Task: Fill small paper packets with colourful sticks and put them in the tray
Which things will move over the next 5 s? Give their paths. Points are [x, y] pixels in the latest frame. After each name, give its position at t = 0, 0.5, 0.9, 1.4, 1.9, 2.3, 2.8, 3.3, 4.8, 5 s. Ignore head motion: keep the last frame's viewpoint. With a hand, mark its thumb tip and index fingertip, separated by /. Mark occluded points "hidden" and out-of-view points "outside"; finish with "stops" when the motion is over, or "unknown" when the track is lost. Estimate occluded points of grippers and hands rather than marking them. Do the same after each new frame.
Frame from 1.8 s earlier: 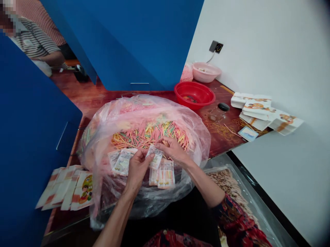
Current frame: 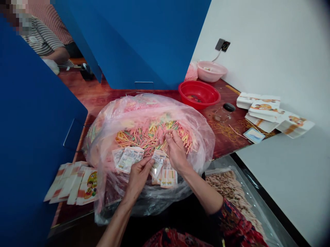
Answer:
small printed paper packet: [157, 163] [156, 160] [155, 155] [164, 161] [168, 171] stops
small printed paper packet: hidden hidden hidden hidden hidden [127, 157] [133, 150] [153, 154] [148, 154] [147, 154]
small bunch of colourful sticks: [164, 145] [155, 148] [155, 158] [165, 164] hidden hidden hidden hidden hidden hidden
left hand: [155, 160]/[155, 156] [154, 157]/[153, 153] [150, 153]/[151, 149] [155, 161]/[156, 160] [127, 156]/[124, 153] [122, 154]/[124, 155] [136, 155]/[138, 153] [151, 153]/[152, 157] [148, 151]/[148, 154] [147, 152]/[147, 154]
right hand: [167, 133]/[165, 137] [158, 142]/[152, 144] [157, 147]/[156, 147] [163, 147]/[162, 152] [169, 158]/[166, 156] [169, 157]/[166, 154] [142, 151]/[141, 150] [174, 143]/[171, 145] [182, 140]/[180, 141] unknown

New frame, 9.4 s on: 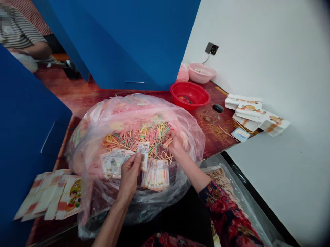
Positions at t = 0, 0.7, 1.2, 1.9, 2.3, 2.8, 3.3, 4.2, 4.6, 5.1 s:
small printed paper packet: [143, 156] [150, 161] [148, 159] [142, 156] [147, 158] [142, 156] [147, 161] [157, 171] hidden hidden
small bunch of colourful sticks: [168, 142] [158, 144] [150, 148] [142, 160] [147, 162] [143, 160] [148, 165] hidden hidden hidden
left hand: [141, 154]/[143, 159] [147, 160]/[149, 163] [147, 157]/[149, 157] [141, 156]/[141, 154] [145, 157]/[147, 155] [139, 155]/[142, 155] [146, 159]/[148, 158] [155, 176]/[149, 171] [154, 178]/[148, 173] [156, 179]/[148, 172]
right hand: [168, 132]/[169, 134] [160, 129]/[159, 130] [150, 139]/[146, 144] [160, 148]/[158, 148] [148, 140]/[149, 137] [146, 148]/[147, 151] [150, 152]/[152, 156] [163, 174]/[166, 160] [163, 176]/[167, 160] [160, 179]/[165, 163]

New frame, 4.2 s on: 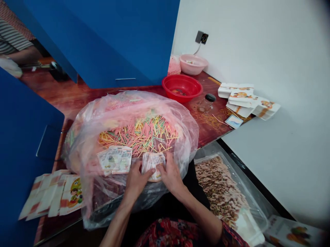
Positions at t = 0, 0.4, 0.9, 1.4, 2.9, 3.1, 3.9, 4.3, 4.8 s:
stack of filled paper packets: [154, 166] [154, 168] [152, 168] [151, 165] [151, 152] [166, 157] [230, 180] [235, 218] [225, 220]
left hand: [153, 168]/[147, 164] [152, 169]/[146, 166] [153, 170]/[146, 164] [150, 172]/[141, 157] [154, 170]/[149, 156] unknown
right hand: [160, 165]/[162, 152] [160, 167]/[163, 151] [158, 170]/[162, 154] [155, 172]/[156, 157] [140, 165]/[148, 149] unknown

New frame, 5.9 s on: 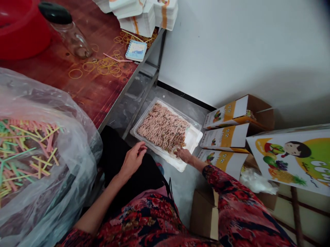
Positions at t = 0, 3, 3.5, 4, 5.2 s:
left hand: [145, 150]/[146, 145] [141, 158]/[144, 154] outside outside outside
right hand: [177, 155]/[176, 156] [169, 147]/[171, 148] unknown

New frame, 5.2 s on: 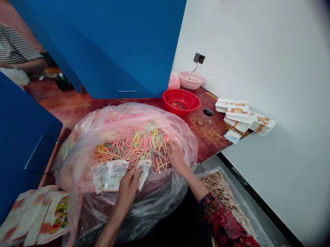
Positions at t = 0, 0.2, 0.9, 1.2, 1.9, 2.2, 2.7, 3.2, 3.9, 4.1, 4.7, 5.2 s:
small printed paper packet: [143, 173] [138, 174] [142, 174] [143, 175] [143, 175] [142, 175] [145, 176] [142, 176] [143, 176] [143, 176] [135, 176] [138, 176]
small bunch of colourful sticks: hidden hidden hidden hidden hidden hidden [168, 139] hidden hidden hidden [154, 159] [152, 166]
left hand: [142, 168]/[142, 176] [138, 169]/[138, 178] [142, 170]/[141, 179] [143, 171]/[142, 181] [144, 171]/[142, 181] [142, 172]/[141, 181] [145, 172]/[145, 179] [142, 172]/[144, 177] [144, 172]/[143, 181] [144, 172]/[144, 181] [136, 171]/[137, 182] [136, 175]/[135, 184]
right hand: [168, 146]/[164, 147] [178, 144]/[174, 137] [169, 141]/[172, 142] [177, 144]/[172, 140] [170, 148]/[167, 148] [172, 144]/[167, 145] [164, 133]/[166, 136] [155, 161]/[150, 154] [170, 150]/[168, 152] [168, 149]/[167, 150] [151, 152]/[150, 148] [152, 156]/[150, 157]

